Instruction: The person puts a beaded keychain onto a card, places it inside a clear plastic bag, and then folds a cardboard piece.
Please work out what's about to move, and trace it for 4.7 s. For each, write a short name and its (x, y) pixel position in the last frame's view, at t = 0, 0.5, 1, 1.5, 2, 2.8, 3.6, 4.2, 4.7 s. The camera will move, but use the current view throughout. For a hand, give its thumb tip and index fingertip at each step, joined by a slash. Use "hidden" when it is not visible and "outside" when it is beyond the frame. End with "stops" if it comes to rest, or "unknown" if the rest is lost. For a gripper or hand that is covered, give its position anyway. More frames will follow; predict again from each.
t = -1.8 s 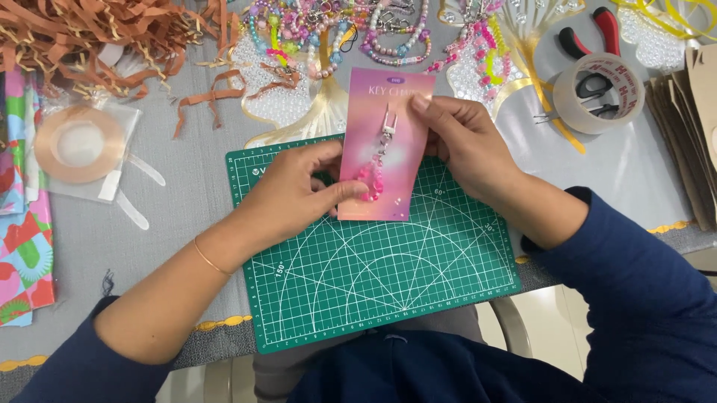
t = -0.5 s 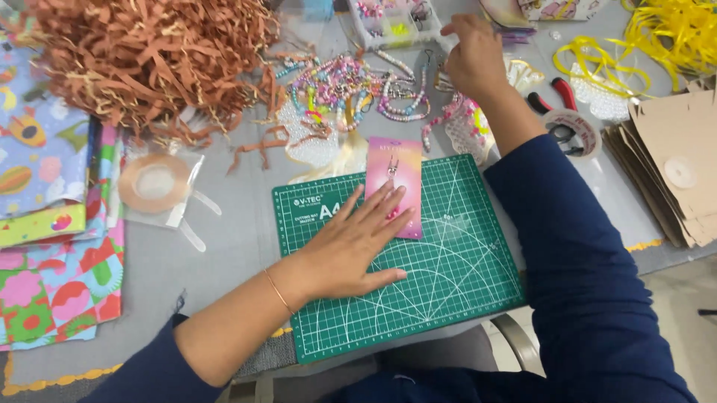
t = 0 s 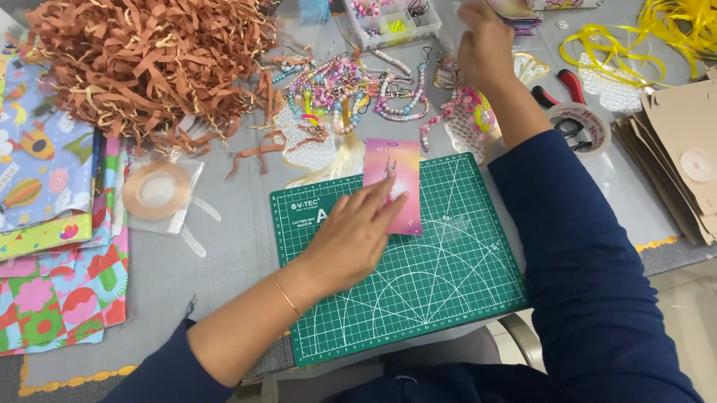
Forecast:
clear plastic bag: (450, 39) (413, 81) (340, 172) (367, 234) (376, 160) (381, 147) (379, 184) (416, 260) (392, 205)
left hand: (386, 238)/(407, 195) (360, 175)/(367, 150) (320, 144)/(344, 140) (373, 198)/(387, 210) (328, 164)/(328, 164) (339, 172)/(333, 166) (322, 153)/(323, 163) (384, 214)/(384, 215) (351, 166)/(348, 174)
right hand: (475, 35)/(458, 14) (424, 19)/(413, 22) (367, 232)/(363, 219) (397, 183)/(385, 148) (423, 154)/(425, 125) (431, 137)/(439, 118) (427, 140)/(429, 140) (391, 207)/(392, 207) (401, 196)/(389, 167)

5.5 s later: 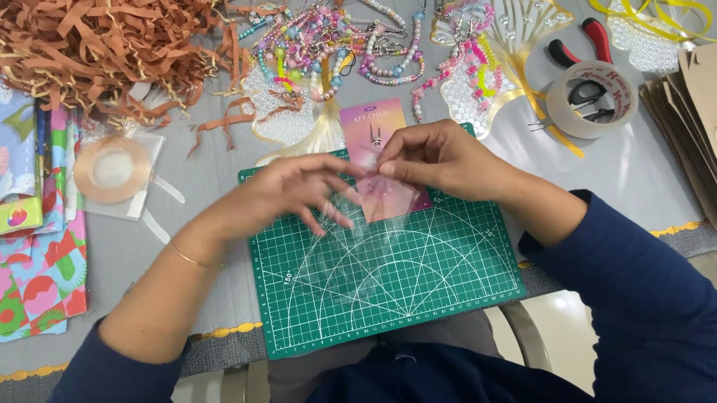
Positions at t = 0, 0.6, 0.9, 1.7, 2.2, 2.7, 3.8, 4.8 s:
pink card with beaded keychain: (383, 160) (383, 160) (383, 160) (382, 163) (381, 173) (389, 170) (394, 113) (392, 120)
clear plastic bag: (358, 235) (345, 246) (339, 251) (342, 249) (344, 249) (344, 249) (340, 233) (336, 230)
left hand: (322, 190)/(359, 174) (345, 190)/(361, 170) (352, 188)/(358, 182) (353, 189)/(354, 191) (353, 188)/(354, 189) (350, 191)/(353, 196) (344, 182)/(338, 192) (334, 164)/(329, 171)
right hand: (384, 173)/(379, 173) (373, 171)/(374, 162) (374, 181)/(377, 171) (381, 146)/(384, 106) (384, 136)/(388, 97) (402, 127)/(397, 130) (426, 83)/(428, 87) (422, 87)/(424, 95)

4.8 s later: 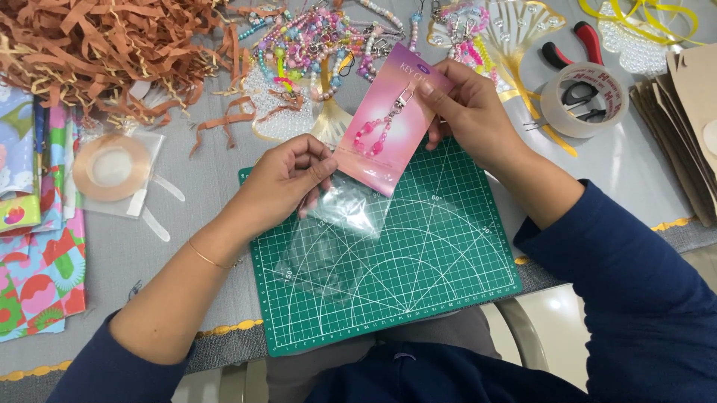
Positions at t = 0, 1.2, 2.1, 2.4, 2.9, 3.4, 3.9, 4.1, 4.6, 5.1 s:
pink card with beaded keychain: (391, 119) (377, 139) (369, 162) (364, 171) (360, 165) (361, 164) (360, 165) (357, 165) (350, 147) (347, 143)
clear plastic bag: (336, 227) (326, 237) (328, 251) (321, 243) (326, 247) (329, 247) (330, 248) (328, 247) (328, 242) (331, 234)
left hand: (335, 162)/(330, 169) (337, 163)/(338, 146) (333, 160)/(331, 157) (336, 162)/(332, 159) (333, 158)/(328, 157) (334, 157)/(330, 157) (337, 157)/(332, 160) (337, 155)/(330, 158) (322, 142)/(317, 145) (318, 139)/(313, 138)
right hand: (421, 87)/(423, 95) (404, 113)/(402, 107) (391, 130)/(389, 128) (385, 143)/(382, 139) (395, 129)/(385, 102) (399, 122)/(386, 99) (399, 123)/(390, 106) (397, 125)/(391, 107) (374, 167)/(371, 110) (372, 171)/(375, 163)

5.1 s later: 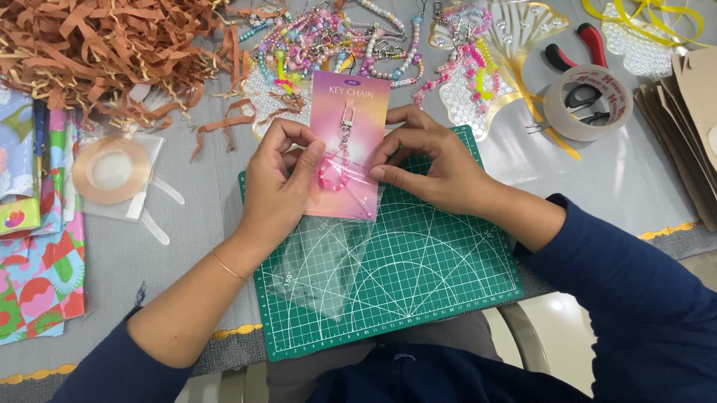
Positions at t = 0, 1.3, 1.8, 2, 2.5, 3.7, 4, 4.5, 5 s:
pink card with beaded keychain: (346, 146) (341, 196) (336, 206) (335, 206) (334, 212) (328, 239) (343, 231) (353, 222) (357, 210)
clear plastic bag: (329, 237) (336, 227) (332, 225) (332, 225) (332, 226) (330, 230) (344, 224) (353, 217) (357, 207)
left hand: (317, 141)/(312, 140) (315, 145)/(315, 146) (312, 144)/(312, 145) (311, 141)/(309, 143) (312, 140)/(311, 142) (312, 140)/(310, 141) (312, 136)/(313, 136) (316, 140)/(303, 120) (320, 143)/(304, 106)
right hand: (372, 174)/(374, 166) (377, 156)/(375, 156) (376, 158)/(374, 158) (373, 156)/(372, 156) (376, 159)/(372, 157) (369, 183)/(367, 147) (376, 162)/(376, 132) (380, 154)/(380, 120) (378, 154)/(386, 114)

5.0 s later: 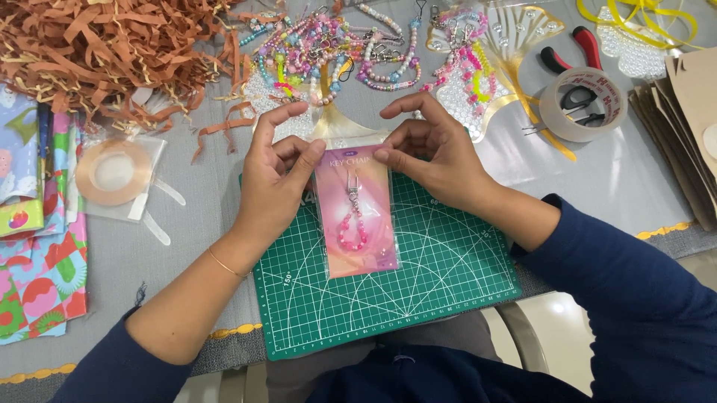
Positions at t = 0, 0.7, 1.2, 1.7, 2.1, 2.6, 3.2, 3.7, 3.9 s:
pink card with beaded keychain: (356, 210) (363, 202) (358, 206) (349, 211) (371, 209) (368, 210) (367, 216) stops
clear plastic bag: (356, 207) (363, 202) (358, 206) (349, 211) (371, 209) (368, 210) (367, 216) stops
left hand: (320, 144)/(303, 108) (331, 149)/(332, 138) (329, 148)/(330, 144) (324, 145)/(326, 146) (337, 157)/(331, 159) (333, 157)/(322, 151) (331, 171)/(323, 153) (369, 223)/(379, 169) (392, 265)/(394, 175)
right hand: (377, 155)/(384, 116) (379, 149)/(375, 131) (380, 149)/(376, 141) (379, 152)/(376, 151) (385, 138)/(382, 143) (381, 140)/(378, 146) (374, 150)/(387, 160) (375, 153)/(388, 147) (380, 153)/(389, 146)

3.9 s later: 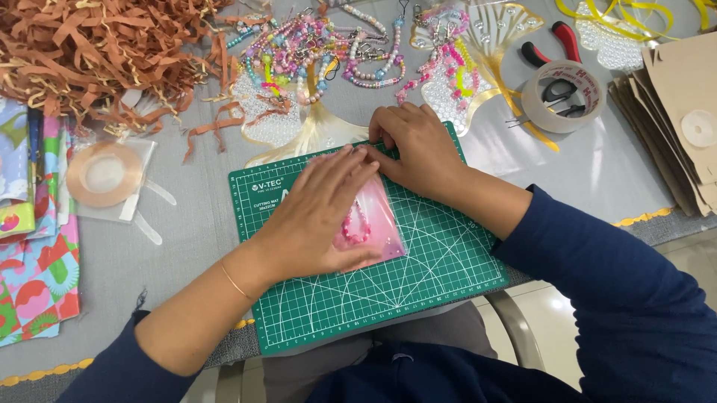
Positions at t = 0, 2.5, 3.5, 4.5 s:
small whitish tape roll: (699, 128) (699, 128) (714, 129) (599, 48)
left hand: (381, 257)/(379, 168) (155, 98)/(212, 60) (373, 291)/(361, 212) (365, 294)/(347, 226)
right hand: (367, 149)/(376, 142) outside/(267, 386) (710, 134)/outside (671, 111)/(693, 103)

